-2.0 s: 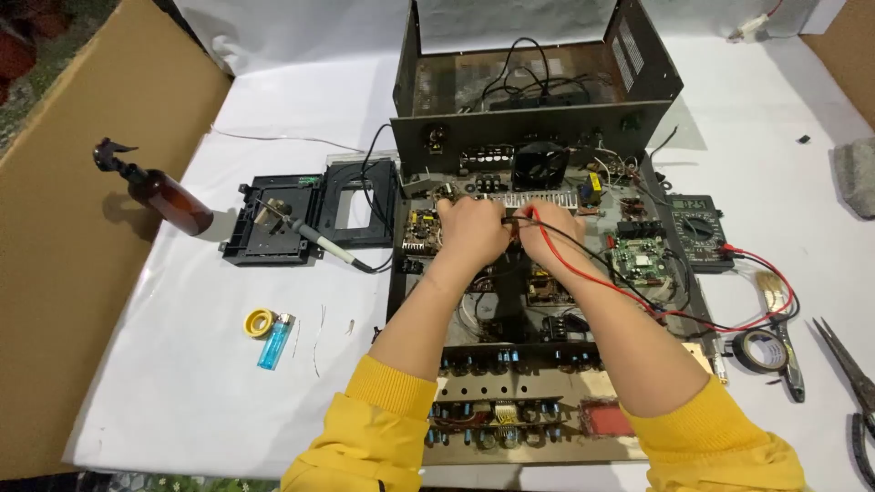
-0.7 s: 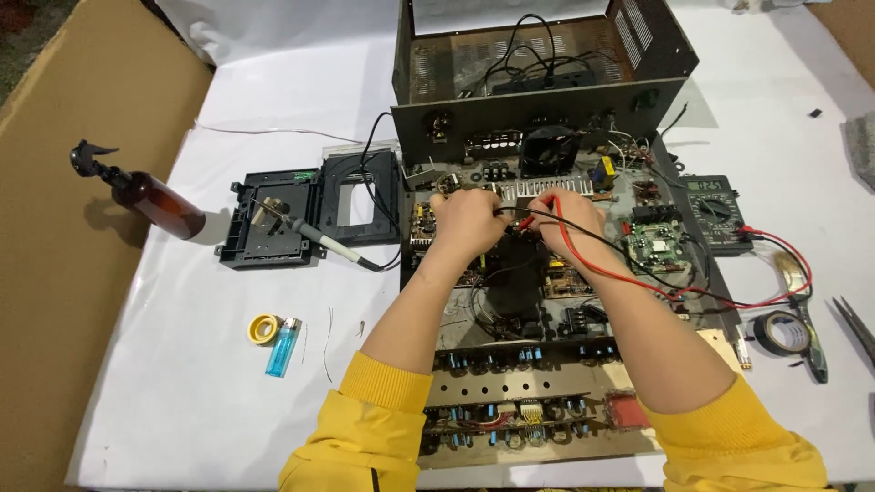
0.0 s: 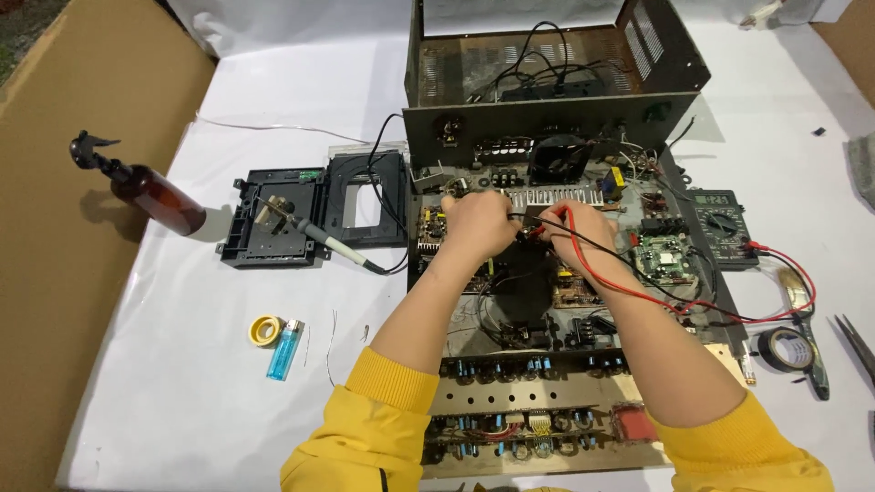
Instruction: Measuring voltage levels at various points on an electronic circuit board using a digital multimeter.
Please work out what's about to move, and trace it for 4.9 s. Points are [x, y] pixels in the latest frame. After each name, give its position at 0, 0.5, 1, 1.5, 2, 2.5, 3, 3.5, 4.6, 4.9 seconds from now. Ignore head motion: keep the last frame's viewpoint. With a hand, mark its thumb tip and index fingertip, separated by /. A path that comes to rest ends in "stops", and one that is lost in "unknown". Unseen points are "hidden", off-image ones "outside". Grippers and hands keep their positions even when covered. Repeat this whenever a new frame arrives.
red multimeter probe: [539, 228] [548, 223] [551, 222] [522, 231] [515, 235] [540, 206] [533, 215] [525, 193] [527, 178] [523, 177]
black multimeter probe: [511, 217] [518, 218] [521, 216] [500, 221] [497, 224] [505, 198] [511, 199] [506, 173] [503, 182] [501, 188]
left hand: [513, 223]/[507, 220] [512, 221]/[504, 235] [508, 220]/[506, 236] [490, 228]/[488, 234] [486, 233]/[487, 231] [499, 208]/[493, 206] [505, 211]/[508, 203] [497, 182]/[501, 175] [502, 191]/[498, 185] [503, 196]/[497, 191]
right hand: [549, 214]/[543, 219] [545, 217]/[541, 222] [546, 218]/[543, 222] [536, 217]/[529, 222] [529, 227]/[523, 227] [565, 187]/[557, 198] [550, 200]/[545, 203] [545, 187]/[537, 181] [523, 178]/[522, 180] [520, 181]/[518, 183]

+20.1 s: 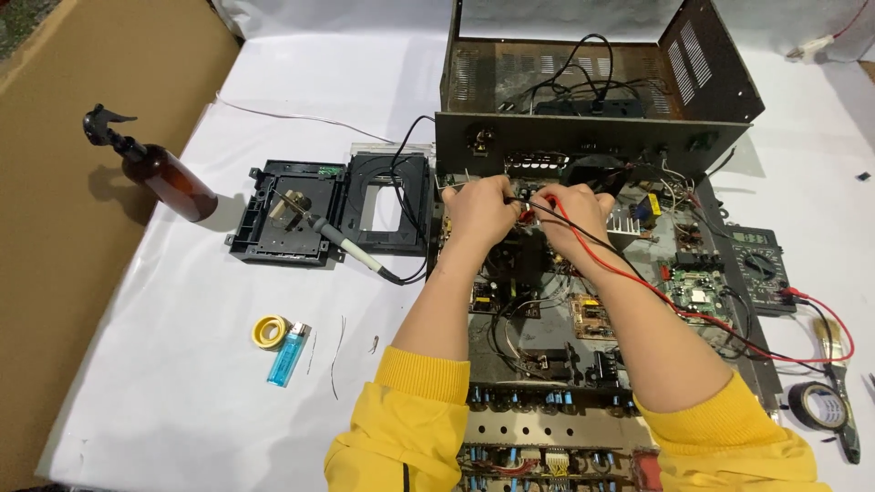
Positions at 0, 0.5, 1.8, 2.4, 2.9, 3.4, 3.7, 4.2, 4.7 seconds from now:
red multimeter probe: [529, 215] [529, 215] [532, 223] [536, 216] [535, 220] [538, 226] stops
black multimeter probe: [510, 200] [510, 199] [509, 209] [500, 209] [498, 206] [508, 206] [508, 208] [509, 208] [513, 220]
left hand: [514, 204]/[511, 205] [514, 203]/[511, 203] [515, 217]/[514, 215] [505, 216]/[505, 215] [508, 215]/[506, 216] [521, 216]/[515, 215] [522, 217]/[517, 217] [521, 216]/[518, 217] [522, 231]/[517, 226]

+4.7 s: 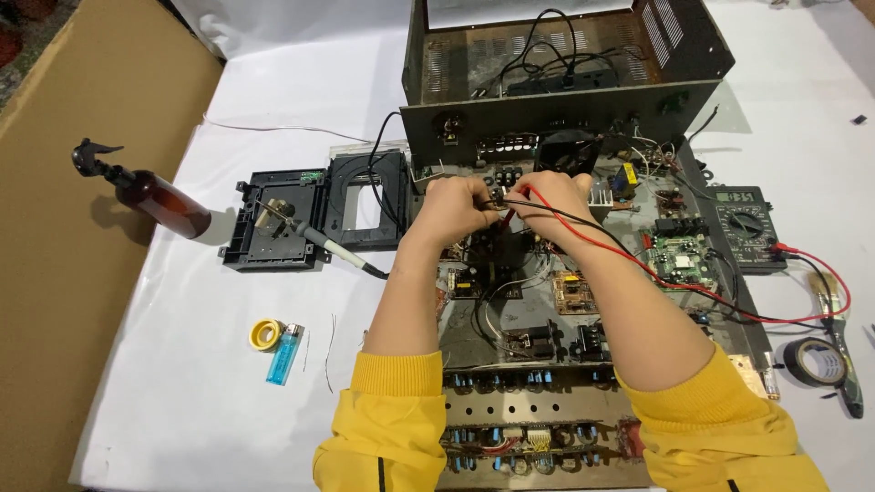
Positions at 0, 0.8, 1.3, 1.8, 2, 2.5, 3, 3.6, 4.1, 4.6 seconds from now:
right hand: [514, 194]/[513, 203] [506, 197]/[507, 203] [519, 193]/[517, 203] [512, 199]/[512, 208] [513, 199]/[515, 206] [510, 202]/[512, 210] [510, 197]/[512, 203] [501, 206]/[501, 212] [501, 205]/[501, 208] [496, 197]/[500, 199]

